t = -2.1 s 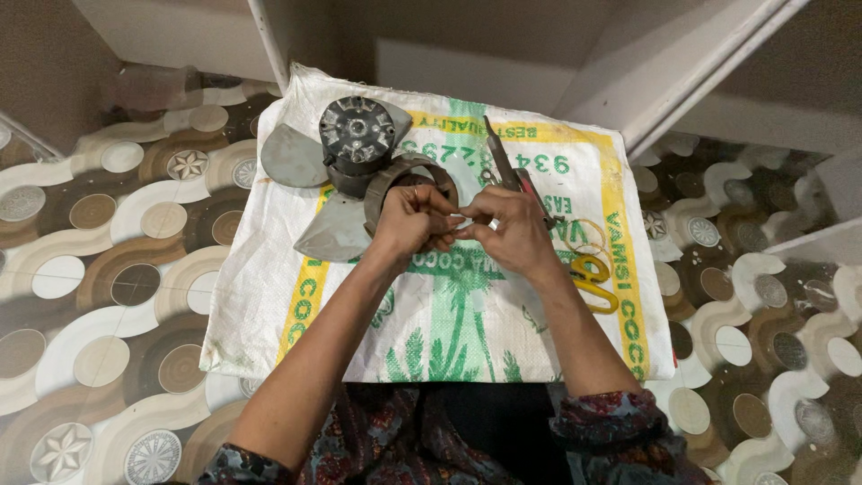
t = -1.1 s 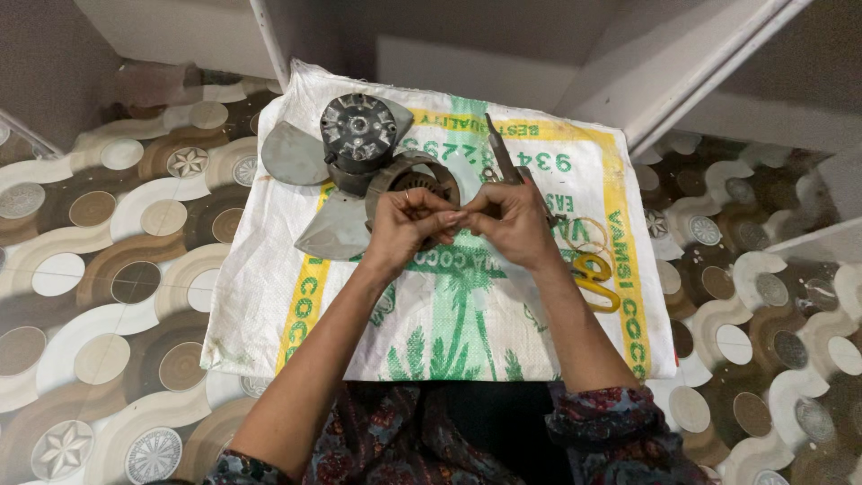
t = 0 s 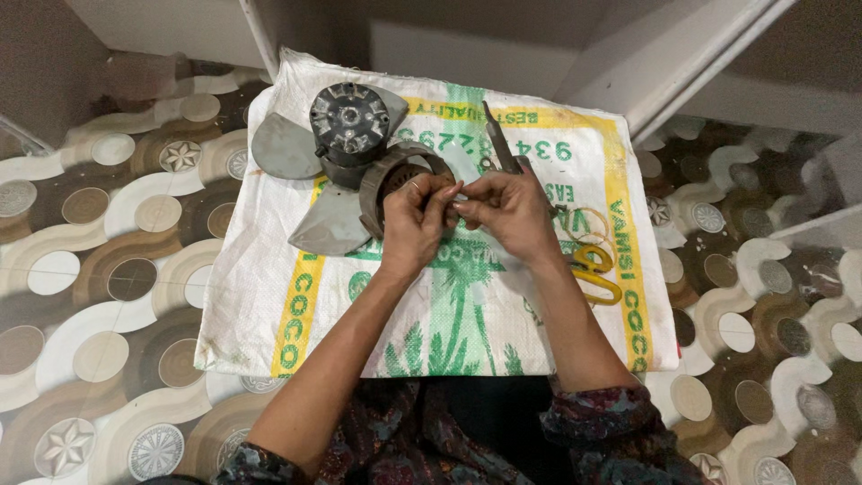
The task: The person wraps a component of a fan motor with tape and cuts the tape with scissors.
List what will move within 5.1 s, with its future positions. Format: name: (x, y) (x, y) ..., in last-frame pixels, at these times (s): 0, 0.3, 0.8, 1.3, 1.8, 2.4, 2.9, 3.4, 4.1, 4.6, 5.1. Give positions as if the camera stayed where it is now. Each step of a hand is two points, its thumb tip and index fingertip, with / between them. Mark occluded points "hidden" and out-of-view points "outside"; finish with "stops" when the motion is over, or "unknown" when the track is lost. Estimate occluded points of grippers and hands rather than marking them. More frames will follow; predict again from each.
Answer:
round metal stator housing: (401, 178) (424, 215) (431, 218) stops
small white insulation strip: (459, 197) (459, 199) (444, 226) (446, 226) (448, 221) (444, 226) hidden hidden hidden hidden hidden
left hand: (452, 189)/(459, 193) (448, 180)/(443, 158) (451, 179)/(437, 165) (472, 178)/(447, 175) (473, 162)/(434, 179) (467, 155)/(437, 174) (468, 160)/(440, 176) (469, 159)/(441, 175) (469, 158)/(441, 174) (465, 153)/(437, 181) (464, 151)/(435, 177)
right hand: (460, 207)/(460, 198) (462, 206)/(466, 204) (453, 232)/(452, 230) (462, 237)/(452, 221) (457, 225)/(458, 222) (456, 229)/(453, 225) (463, 228)/(460, 224) (453, 232)/(455, 229) (454, 234)/(450, 224) (446, 211)/(450, 213) (445, 231)/(453, 227)

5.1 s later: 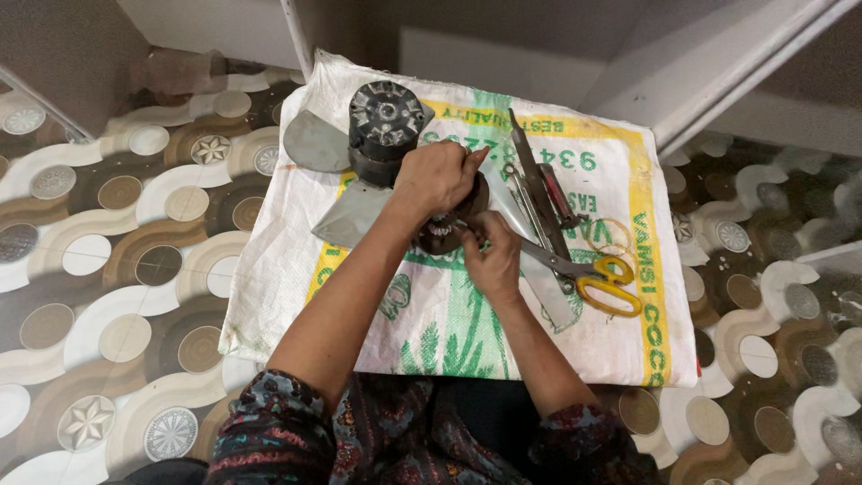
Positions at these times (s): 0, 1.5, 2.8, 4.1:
left hand: (485, 150)/(455, 175) (492, 146)/(464, 156) (493, 151)/(466, 164) (490, 153)/(466, 163)

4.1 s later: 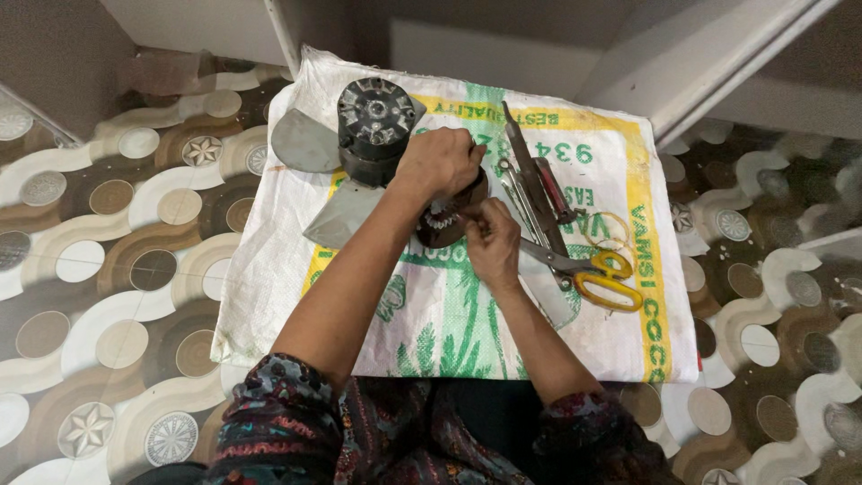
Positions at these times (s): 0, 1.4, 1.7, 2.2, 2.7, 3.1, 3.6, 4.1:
left hand: (484, 147)/(460, 158) (477, 156)/(446, 149) (483, 159)/(446, 148) (486, 157)/(453, 136) (486, 163)/(460, 143) stops
right hand: (470, 222)/(472, 216) (511, 198)/(515, 190) (507, 208)/(513, 198) (487, 208)/(488, 209) (481, 222)/(483, 220) (480, 223)/(481, 226) stops

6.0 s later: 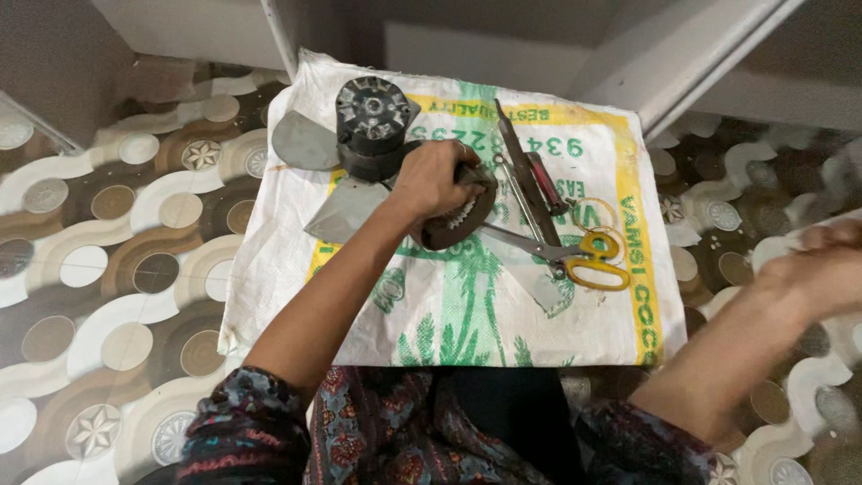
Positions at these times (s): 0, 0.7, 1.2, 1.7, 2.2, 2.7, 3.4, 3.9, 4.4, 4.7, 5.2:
round metal stator housing: (458, 209) (444, 192) (443, 189) (441, 195) (442, 194) (444, 193) (440, 196) (439, 198) stops
left hand: (472, 192)/(470, 165) (462, 162)/(455, 146) (461, 162)/(454, 143) (459, 192)/(452, 163) (452, 176)/(451, 155) (454, 165)/(448, 148) (452, 178)/(449, 157) (449, 174)/(442, 155) (455, 190)/(454, 162) stops
right hand: outside (462, 224)/(462, 219) (457, 224)/(453, 209) (447, 224)/(447, 217) (462, 231)/(458, 227) (468, 222)/(464, 221) (452, 231)/(455, 215) (462, 228)/(460, 222) (438, 220)/(483, 128) (431, 226)/(483, 130) (430, 226)/(476, 135)

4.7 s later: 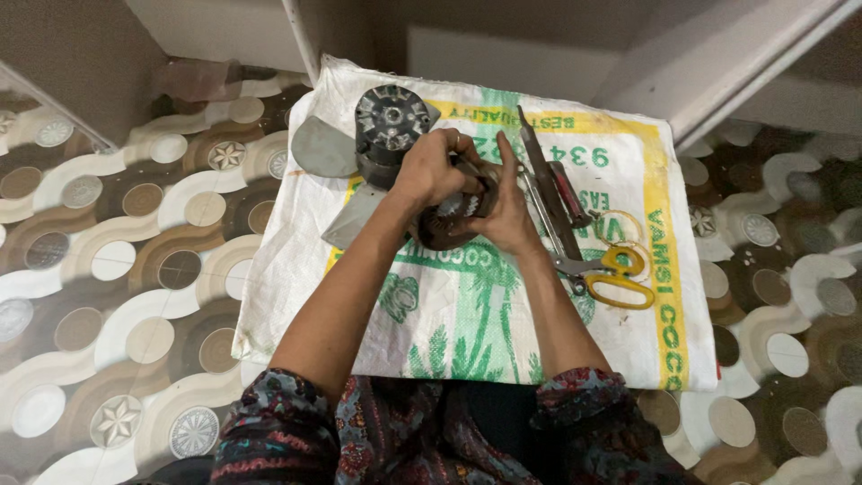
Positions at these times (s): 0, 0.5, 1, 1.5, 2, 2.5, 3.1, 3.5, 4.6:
round metal stator housing: (455, 209) (454, 209) (454, 210) (453, 210) (458, 215) (467, 225) (487, 201) (484, 191) (469, 205)
left hand: (472, 185)/(471, 163) (471, 190)/(472, 166) (467, 189)/(469, 166) (465, 187)/(465, 166) (478, 185)/(465, 168) (512, 200)/(501, 176) (487, 143)/(461, 169) (476, 134)/(457, 156) (495, 126)/(458, 157)
right hand: (446, 231)/(501, 137) (444, 232)/(493, 141) (442, 233)/(496, 141) (459, 219)/(475, 156) (470, 203)/(473, 165) (489, 188)/(472, 174) (537, 166)/(498, 163) (480, 218)/(488, 163) (480, 201)/(484, 171)

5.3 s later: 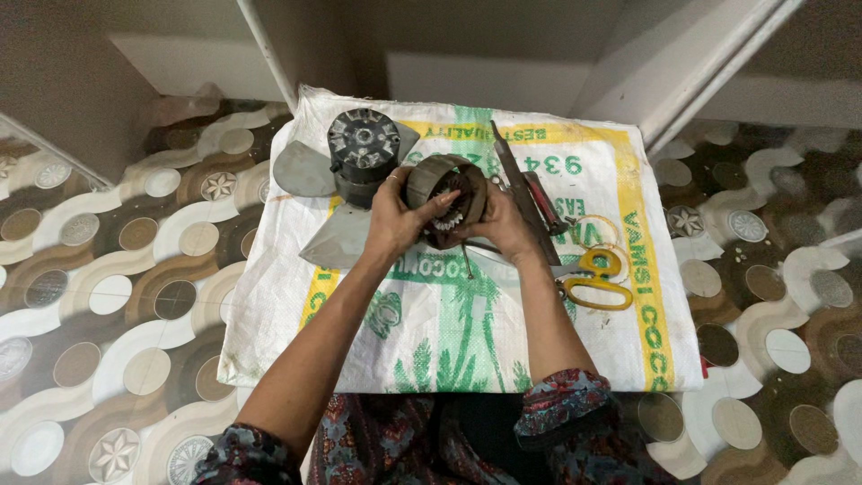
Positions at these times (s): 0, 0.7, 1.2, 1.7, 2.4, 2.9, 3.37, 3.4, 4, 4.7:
round metal stator housing: (446, 199) (434, 195) (434, 204) (438, 207) (428, 218) (415, 211) (416, 213) (416, 213) (399, 207) (399, 207)
left hand: (453, 197)/(426, 173) (456, 195)/(421, 164) (454, 201)/(433, 165) (462, 216)/(450, 164) (419, 180)/(426, 168) (398, 186)/(400, 177) (406, 190)/(401, 173) (408, 188)/(402, 171) (453, 217)/(454, 207) (456, 226)/(457, 230)
right hand: (456, 233)/(460, 185) (439, 259)/(476, 177) (465, 226)/(481, 189) (454, 212)/(465, 180) (449, 210)/(456, 200) (453, 295)/(455, 276) (428, 293)/(434, 282) (429, 293)/(438, 282) (462, 229)/(462, 222) (460, 231)/(460, 227)

